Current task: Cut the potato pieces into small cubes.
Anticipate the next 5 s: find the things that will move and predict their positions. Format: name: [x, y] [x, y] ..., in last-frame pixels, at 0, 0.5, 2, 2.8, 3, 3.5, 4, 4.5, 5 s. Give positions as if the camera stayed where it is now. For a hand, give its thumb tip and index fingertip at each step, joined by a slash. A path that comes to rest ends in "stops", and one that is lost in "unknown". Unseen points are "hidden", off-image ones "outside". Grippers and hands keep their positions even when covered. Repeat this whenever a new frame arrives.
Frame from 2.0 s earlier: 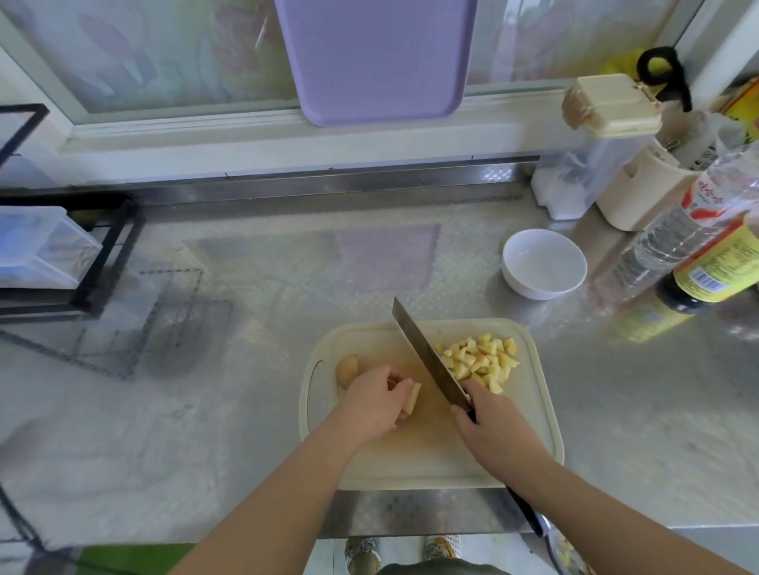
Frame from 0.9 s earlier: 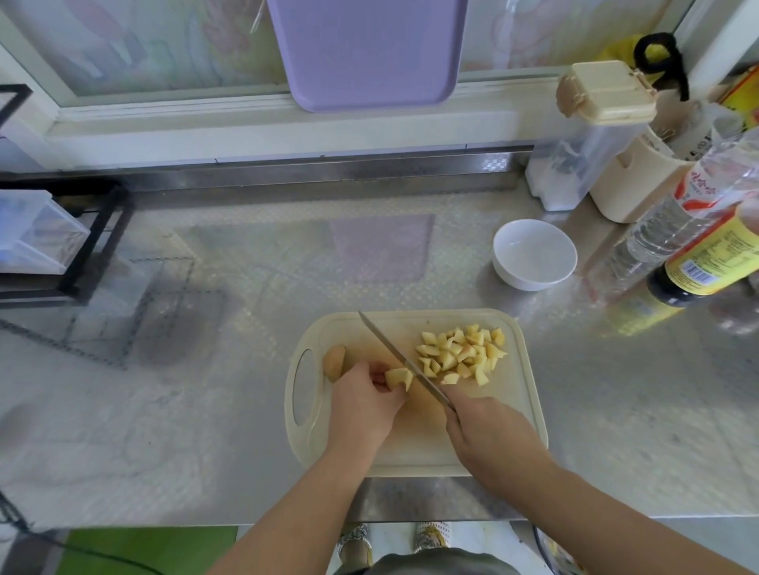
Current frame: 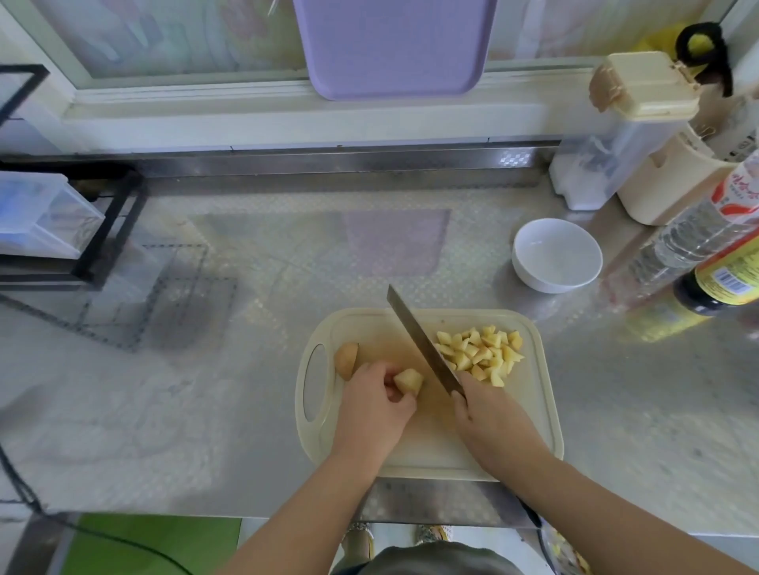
kitchen knife with black handle: [440, 369] [439, 387] [444, 385] [428, 383] [426, 383] [445, 383] [439, 397] [436, 399] [432, 386]
pale yellow potato wedge: [408, 382] [409, 381] [410, 387] [411, 389] [411, 390] [409, 393] stops
left hand: [412, 390]/[405, 370] [413, 381]/[402, 377] [409, 386]/[406, 377] [410, 388]/[408, 383] [411, 390]/[405, 385] [412, 401]/[405, 390] [419, 403]/[412, 391] [422, 405]/[413, 405] [420, 406]/[413, 402]
right hand: [454, 393]/[451, 399] [455, 409]/[448, 409] [458, 408]/[461, 422] [445, 403]/[444, 406] [444, 401]/[442, 404] [460, 407]/[468, 425] [455, 420]/[455, 426] [453, 422]/[453, 428] [447, 408]/[445, 413]

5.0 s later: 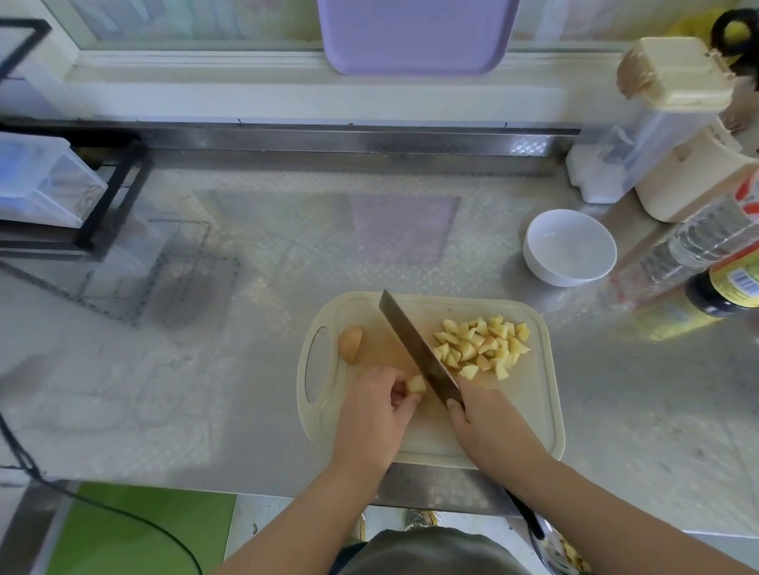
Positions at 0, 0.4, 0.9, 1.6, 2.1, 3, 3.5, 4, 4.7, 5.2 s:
left hand: [423, 393]/[415, 389] [418, 389]/[407, 382] [416, 391]/[406, 383] [415, 392]/[405, 386] [405, 374]/[408, 363] [409, 385]/[410, 380] [411, 382]/[412, 380] [411, 388]/[404, 386] [408, 397]/[409, 386] [405, 390]/[409, 385]
right hand: [449, 396]/[447, 401] [465, 405]/[470, 417] [457, 406]/[459, 419] [443, 396]/[442, 399] [464, 396]/[465, 409] [460, 400]/[460, 410] [450, 399]/[448, 407] [444, 386]/[442, 392] [456, 411]/[457, 421] [457, 407]/[460, 417]

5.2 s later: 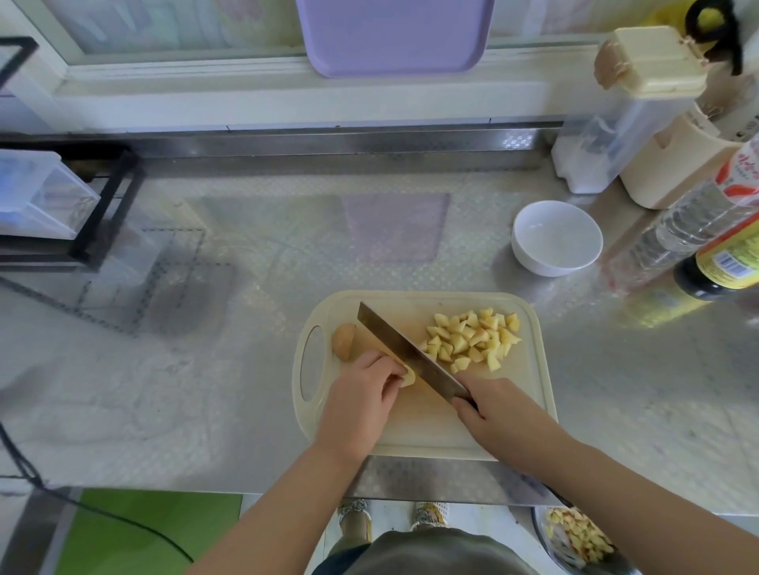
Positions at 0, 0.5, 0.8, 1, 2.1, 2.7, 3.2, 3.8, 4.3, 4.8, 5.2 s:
kitchen knife with black handle: [435, 376] [425, 372] [434, 366] [439, 362] [417, 383] [440, 368] [438, 372] [428, 377] [415, 369] [435, 361] [429, 372]
left hand: [400, 385]/[403, 380] [401, 385]/[402, 382] [400, 387]/[401, 378] [398, 379]/[403, 369] [396, 390]/[395, 387] [397, 380]/[401, 369] [391, 380]/[386, 374] [404, 380]/[401, 375] [402, 378]/[399, 376] [404, 375]/[405, 366] [398, 374]/[399, 369]
right hand: [451, 399]/[455, 410] [441, 393]/[437, 389] [448, 385]/[447, 393] [456, 384]/[457, 398] [431, 408]/[433, 415] [453, 389]/[452, 396] [453, 396]/[455, 410] [445, 400]/[447, 411] [431, 391]/[432, 397] [449, 385]/[449, 395] [442, 396]/[446, 408]

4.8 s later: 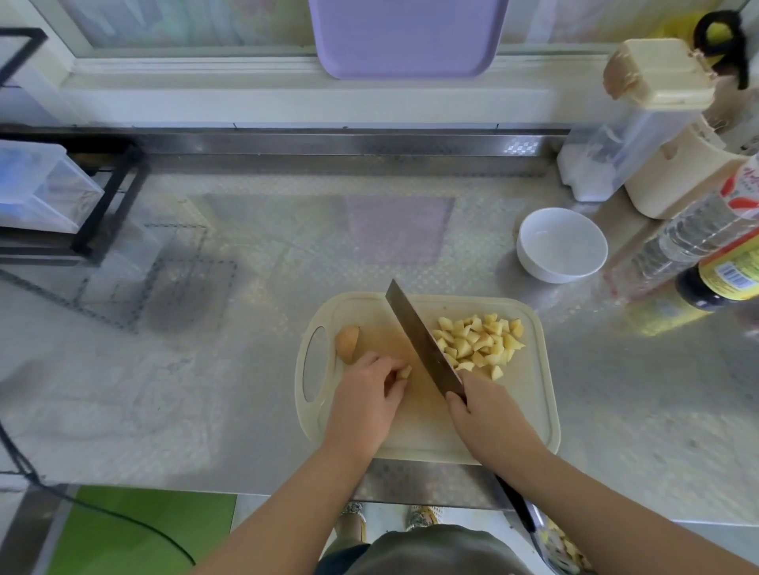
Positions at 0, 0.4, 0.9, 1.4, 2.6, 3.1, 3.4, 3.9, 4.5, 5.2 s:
kitchen knife with black handle: [438, 365] [432, 376] [423, 376] [435, 368] [428, 369] [416, 361] [427, 356] [464, 351] [487, 351] [508, 374]
pale yellow potato wedge: [404, 371] [406, 368] [404, 369] [409, 368] [407, 361] [405, 361] [414, 355] hidden hidden hidden
left hand: [406, 378]/[408, 369] [401, 377]/[402, 373] [401, 376]/[402, 373] [404, 370]/[408, 359] [402, 363]/[405, 360] [398, 363]/[401, 363] [405, 363]/[406, 360] [450, 354]/[444, 346] [434, 301]/[442, 291] [478, 340]/[484, 337]
right hand: [451, 389]/[451, 399] [445, 400]/[449, 413] [434, 401]/[437, 411] [448, 390]/[448, 398] [440, 390]/[439, 401] [428, 387]/[427, 392] [440, 383]/[438, 387] [475, 375]/[477, 387] [520, 372]/[517, 358] [553, 376]/[536, 372]

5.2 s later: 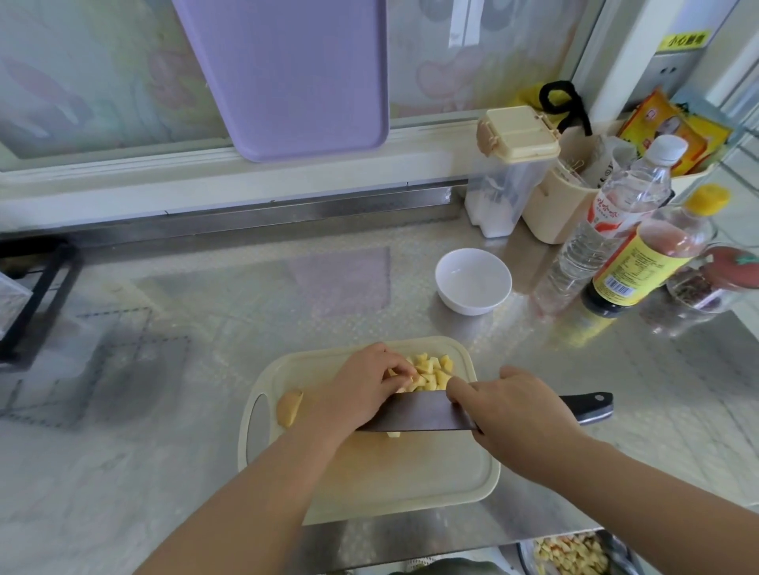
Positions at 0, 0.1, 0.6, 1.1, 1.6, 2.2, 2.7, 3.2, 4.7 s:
kitchen knife with black handle: [439, 410] [437, 410] [390, 393] [381, 406] [368, 401] [353, 417] [346, 405] [360, 402] [414, 398]
tan potato wedge: [289, 408] [289, 408] [289, 408] [310, 406] [330, 400] [327, 402] [330, 398] hidden [378, 410]
small tan potato chunk: hidden hidden hidden hidden hidden hidden hidden [303, 399] [288, 387]
left hand: [412, 381]/[418, 377] [408, 368]/[415, 366] [264, 362]/[279, 340] [318, 417]/[316, 388] [330, 405]/[325, 392] [330, 407]/[324, 397] [329, 407]/[323, 394] [310, 409]/[311, 388] [382, 408]/[393, 410]
right hand: [478, 405]/[463, 403] [477, 405]/[462, 401] [403, 415]/[406, 423] [392, 430]/[393, 436] [381, 425]/[381, 429] [369, 439]/[365, 431] [369, 438]/[365, 435] [377, 427]/[374, 426] [441, 398]/[427, 394]

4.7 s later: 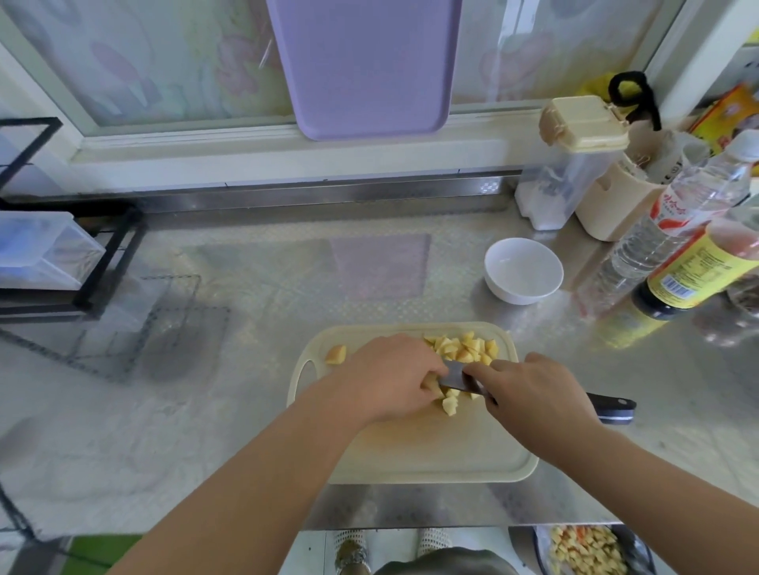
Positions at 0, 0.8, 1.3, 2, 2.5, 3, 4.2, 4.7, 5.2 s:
kitchen knife with black handle: [459, 377] [458, 388] [432, 389] [428, 385] [419, 393] [410, 380] [413, 384] [424, 390] [415, 391]
tan potato wedge: [429, 382] [396, 303] [392, 379] [387, 394] [393, 388] [392, 390] [396, 390] [395, 393] [391, 394]
left hand: [432, 380]/[441, 384] [408, 313]/[402, 285] [394, 396]/[396, 381] [393, 403]/[384, 383] [399, 394]/[391, 385] [402, 394]/[394, 382] [402, 401]/[391, 381] [401, 400]/[388, 388] [399, 398]/[389, 391]
right hand: [487, 379]/[471, 375] [480, 410]/[474, 410] [442, 412]/[445, 422] [441, 406]/[440, 414] [439, 421]/[437, 420] [427, 404]/[424, 408] [433, 407]/[432, 411] [438, 411]/[442, 426] [428, 414]/[431, 428]

